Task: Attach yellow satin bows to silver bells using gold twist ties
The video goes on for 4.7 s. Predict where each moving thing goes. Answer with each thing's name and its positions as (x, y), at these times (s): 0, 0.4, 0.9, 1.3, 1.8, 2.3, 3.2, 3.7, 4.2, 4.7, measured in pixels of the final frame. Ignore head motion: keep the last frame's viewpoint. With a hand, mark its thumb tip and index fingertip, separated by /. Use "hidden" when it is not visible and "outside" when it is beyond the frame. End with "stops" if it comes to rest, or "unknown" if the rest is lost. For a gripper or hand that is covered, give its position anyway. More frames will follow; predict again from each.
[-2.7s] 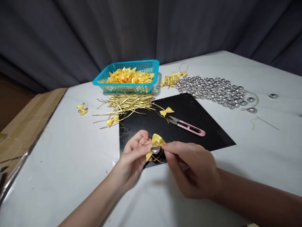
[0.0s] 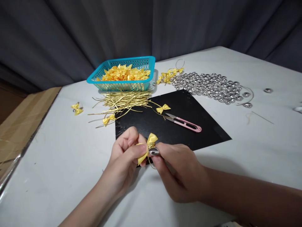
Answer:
yellow satin bow with silver bell and gold tie: (151, 149) (151, 148) (148, 147) (149, 149) (148, 147) (147, 145) (154, 147) (156, 149) (150, 148) (148, 140)
left hand: (150, 143)/(130, 147) (151, 143)/(131, 148) (146, 142)/(127, 146) (150, 144)/(128, 148) (149, 143)/(128, 148) (148, 141)/(128, 146) (152, 143)/(133, 150) (158, 150)/(151, 148) (153, 147)/(147, 146) (146, 138)/(136, 134)
right hand: (156, 156)/(159, 165) (155, 155)/(160, 166) (151, 160)/(157, 167) (153, 156)/(161, 168) (156, 154)/(162, 165) (153, 151)/(150, 158) (163, 154)/(163, 161) (162, 143)/(164, 157) (153, 145)/(157, 151) (164, 146)/(156, 145)

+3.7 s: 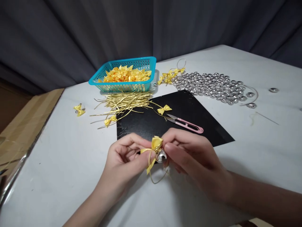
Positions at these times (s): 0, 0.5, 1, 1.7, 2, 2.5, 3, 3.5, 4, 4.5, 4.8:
yellow satin bow with silver bell and gold tie: (156, 151) (150, 150) (148, 142) (151, 145) (151, 147) (152, 149) (153, 149) (153, 147) (147, 140) (151, 146) (149, 149)
sewing needle with yellow thread: hidden hidden (154, 145) (156, 148) hidden hidden hidden hidden (156, 142) (159, 135) (156, 135)
left hand: (158, 152)/(151, 150) (153, 149)/(147, 149) (146, 140)/(136, 136) (150, 146)/(142, 144) (152, 146)/(143, 144) (150, 144)/(144, 144) (153, 145)/(150, 146) (149, 142)/(151, 143) (145, 136)/(147, 137) (150, 141)/(152, 143) (148, 143)/(145, 137)
right hand: (162, 145)/(164, 160) (153, 147)/(157, 153) (164, 148)/(156, 147) (166, 152)/(161, 153) (169, 153)/(163, 154) (168, 154)/(164, 158) (165, 152)/(160, 154) (163, 151)/(159, 152) (163, 145)/(160, 147) (166, 145)/(154, 147) (158, 147)/(151, 151)

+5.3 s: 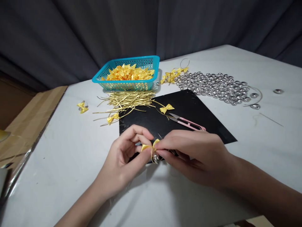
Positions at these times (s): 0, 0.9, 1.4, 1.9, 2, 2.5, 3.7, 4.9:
yellow satin bow with silver bell and gold tie: (153, 151) (155, 158) (154, 156) (154, 155) (154, 155) (149, 149) (103, 116) (152, 146)
sewing needle with yellow thread: (160, 136) (159, 140) (158, 140) (158, 142) (158, 143) (157, 146) (201, 131) (158, 147)
left hand: (154, 144)/(152, 141) (157, 153)/(155, 149) (155, 151)/(152, 146) (157, 153)/(151, 147) (156, 154)/(151, 147) (147, 144)/(135, 141) (101, 115)/(98, 116) (152, 141)/(136, 147)
right hand: (164, 151)/(160, 158) (163, 155)/(161, 161) (165, 155)/(160, 163) (169, 154)/(165, 166) (170, 154)/(165, 165) (167, 139)/(163, 138) (206, 128)/(205, 136) (163, 152)/(162, 157)

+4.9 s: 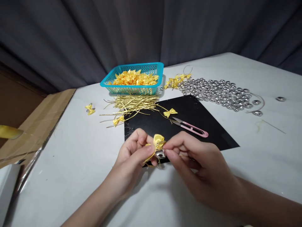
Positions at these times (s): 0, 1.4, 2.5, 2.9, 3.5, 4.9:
yellow satin bow with silver bell and gold tie: (158, 148) (160, 151) (160, 153) (160, 155) (161, 158) (156, 150)
left hand: (158, 143)/(143, 148) (160, 146)/(145, 149) (161, 149)/(142, 149) (160, 150)/(140, 150) (159, 152)/(141, 152) (153, 145)/(133, 150)
right hand: (168, 154)/(167, 158) (168, 156)/(169, 162) (167, 157)/(165, 160) (168, 157)/(161, 145) (170, 157)/(166, 166) (174, 172)/(167, 163)

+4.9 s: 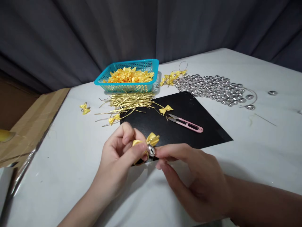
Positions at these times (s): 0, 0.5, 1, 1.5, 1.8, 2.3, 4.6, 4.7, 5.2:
yellow satin bow with silver bell and gold tie: (149, 146) (148, 149) (154, 157) (154, 154) (154, 154) (143, 137) (143, 139) (144, 138) (145, 141)
left hand: (146, 141)/(126, 147) (145, 142)/(126, 146) (153, 150)/(132, 151) (156, 148)/(138, 149) (155, 146)/(137, 148) (142, 134)/(126, 139) (143, 137)/(130, 140) (142, 137)/(129, 139) (144, 138)/(128, 141)
right hand: (168, 167)/(159, 158) (168, 167)/(152, 166) (161, 164)/(163, 164) (155, 146)/(154, 152) (154, 141)/(153, 146) (139, 164)/(141, 160) unknown

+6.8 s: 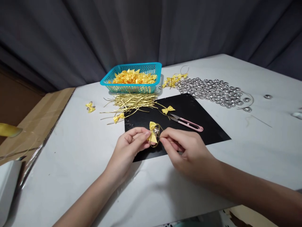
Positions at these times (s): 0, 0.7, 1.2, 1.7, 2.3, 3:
left hand: (153, 131)/(151, 135) (155, 135)/(155, 136) (157, 137)/(155, 137) (155, 136)/(155, 137) (155, 134)/(156, 139) (153, 132)/(151, 140)
right hand: (165, 139)/(164, 147) (167, 140)/(165, 149) (168, 141)/(164, 148) (169, 141)/(166, 150) (170, 143)/(168, 153) (170, 142)/(169, 152)

